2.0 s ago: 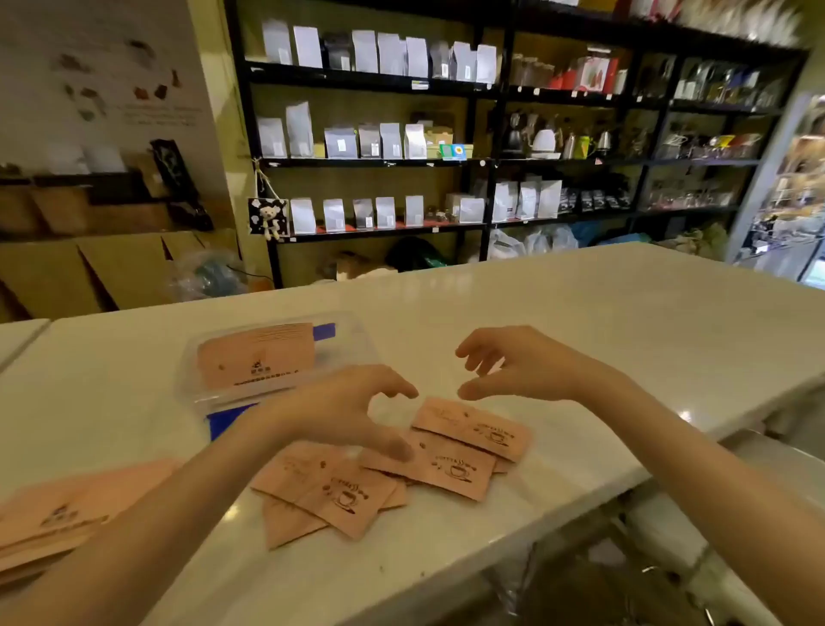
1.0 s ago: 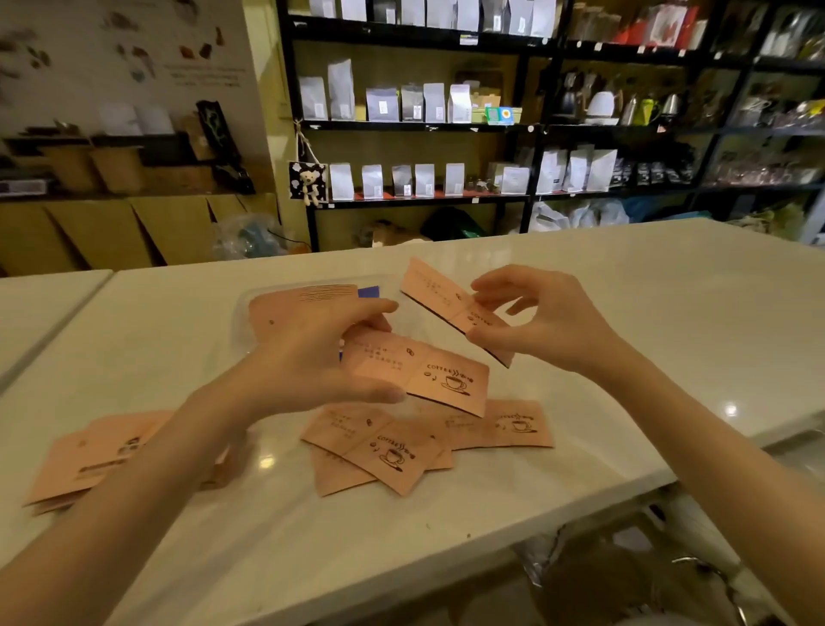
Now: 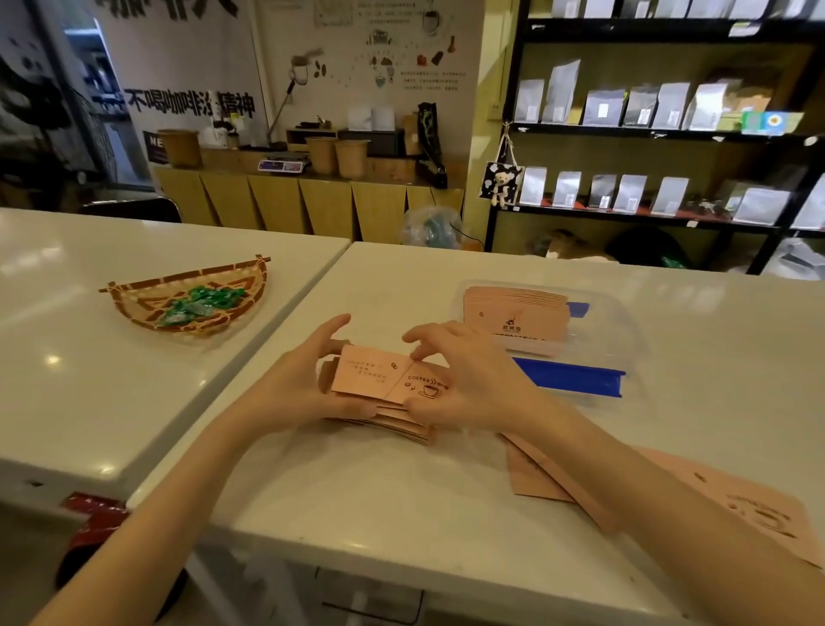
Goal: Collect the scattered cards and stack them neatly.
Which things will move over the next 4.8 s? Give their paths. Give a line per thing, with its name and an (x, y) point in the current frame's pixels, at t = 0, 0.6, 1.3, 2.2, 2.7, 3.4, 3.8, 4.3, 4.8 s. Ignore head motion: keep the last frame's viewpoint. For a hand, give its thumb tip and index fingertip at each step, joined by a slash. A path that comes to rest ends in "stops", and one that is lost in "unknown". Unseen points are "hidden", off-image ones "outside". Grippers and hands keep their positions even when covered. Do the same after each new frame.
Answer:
brown printed card: (392, 378) (368, 381) (368, 381) hidden hidden hidden hidden hidden hidden
brown printed card: (567, 478) (567, 478) (579, 474) (426, 357) (392, 387) hidden hidden hidden hidden
brown printed card: (541, 480) (541, 480) (625, 471) (530, 314) (403, 353) (374, 376) stops
brown printed card: (728, 503) (728, 503) (728, 503) (728, 503) (728, 503) (728, 503) (728, 503) (733, 499) (674, 395)
left hand: (379, 407)/(357, 310) (581, 451)/(611, 354) (564, 495)/(597, 418) (433, 387)/(430, 278) (393, 407)/(374, 309) (600, 431)/(606, 322) (716, 535)/(713, 412) (696, 519)/(684, 444) (643, 422)/(634, 351)
right hand: (401, 399)/(396, 334) (563, 392)/(556, 329) (630, 514)/(612, 424) (563, 345)/(583, 264) (434, 386)/(445, 318) (564, 386)/(558, 331) (725, 494)/(706, 418) (749, 538)/(725, 460) (692, 429)/(676, 362)

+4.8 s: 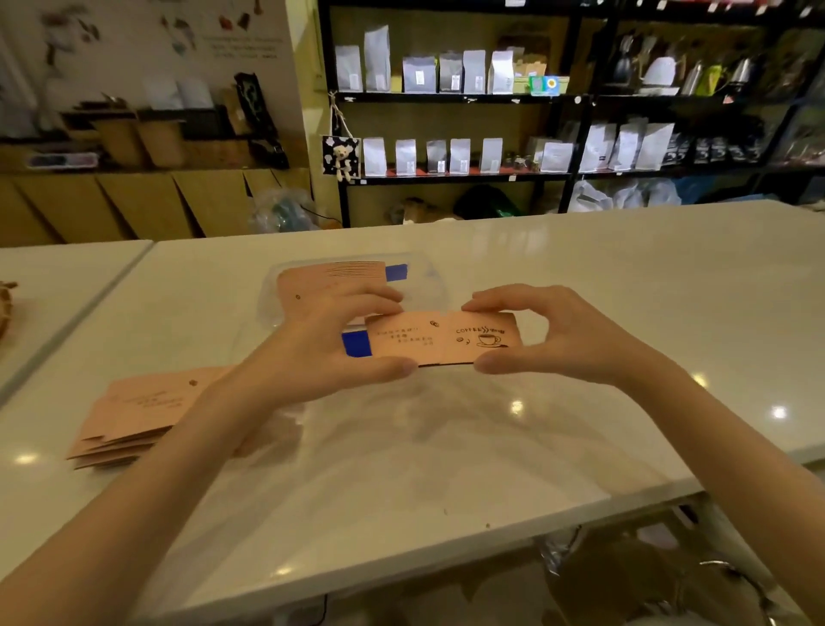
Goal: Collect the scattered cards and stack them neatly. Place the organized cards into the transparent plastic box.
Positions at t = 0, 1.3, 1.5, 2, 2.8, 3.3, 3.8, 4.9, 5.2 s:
brown printed card: (443, 337) (157, 406) (157, 406) hidden hidden hidden hidden hidden hidden
stack of brown cards: (155, 419) (155, 419) (172, 420) (183, 420) (241, 406) (331, 390) (333, 388) (328, 385) (326, 388)
left hand: (425, 368)/(420, 302) (65, 408)/(145, 357) (126, 409)/(160, 380) (142, 420)/(161, 386) (222, 441)/(233, 368) (309, 420)/(311, 342) (302, 431)/(300, 340) (324, 433)/(292, 357) (329, 434)/(297, 355)
right hand: (468, 362)/(452, 305) (161, 367)/(175, 342) (166, 398)/(205, 359) (169, 418)/(215, 400) (254, 431)/(245, 336) (356, 411)/(348, 330) (370, 413)/(350, 334) (348, 425)/(357, 340) (342, 431)/(354, 339)

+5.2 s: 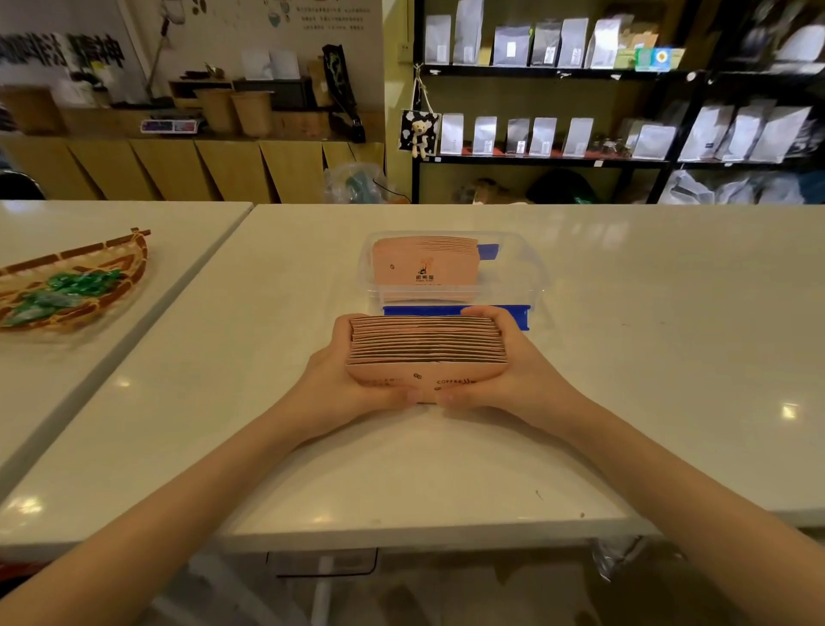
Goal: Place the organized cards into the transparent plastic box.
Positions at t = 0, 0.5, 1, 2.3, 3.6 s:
stack of brown cards: (427, 356) (431, 359) (433, 360) (432, 272) (428, 276)
left hand: (428, 400)/(395, 321) (409, 396)/(396, 333) (401, 386)/(400, 338) (399, 287)/(400, 262) (413, 239)/(419, 221)
right hand: (437, 400)/(452, 313) (447, 398)/(456, 316) (459, 381)/(462, 308) (449, 276)/(438, 247) (458, 239)/(445, 195)

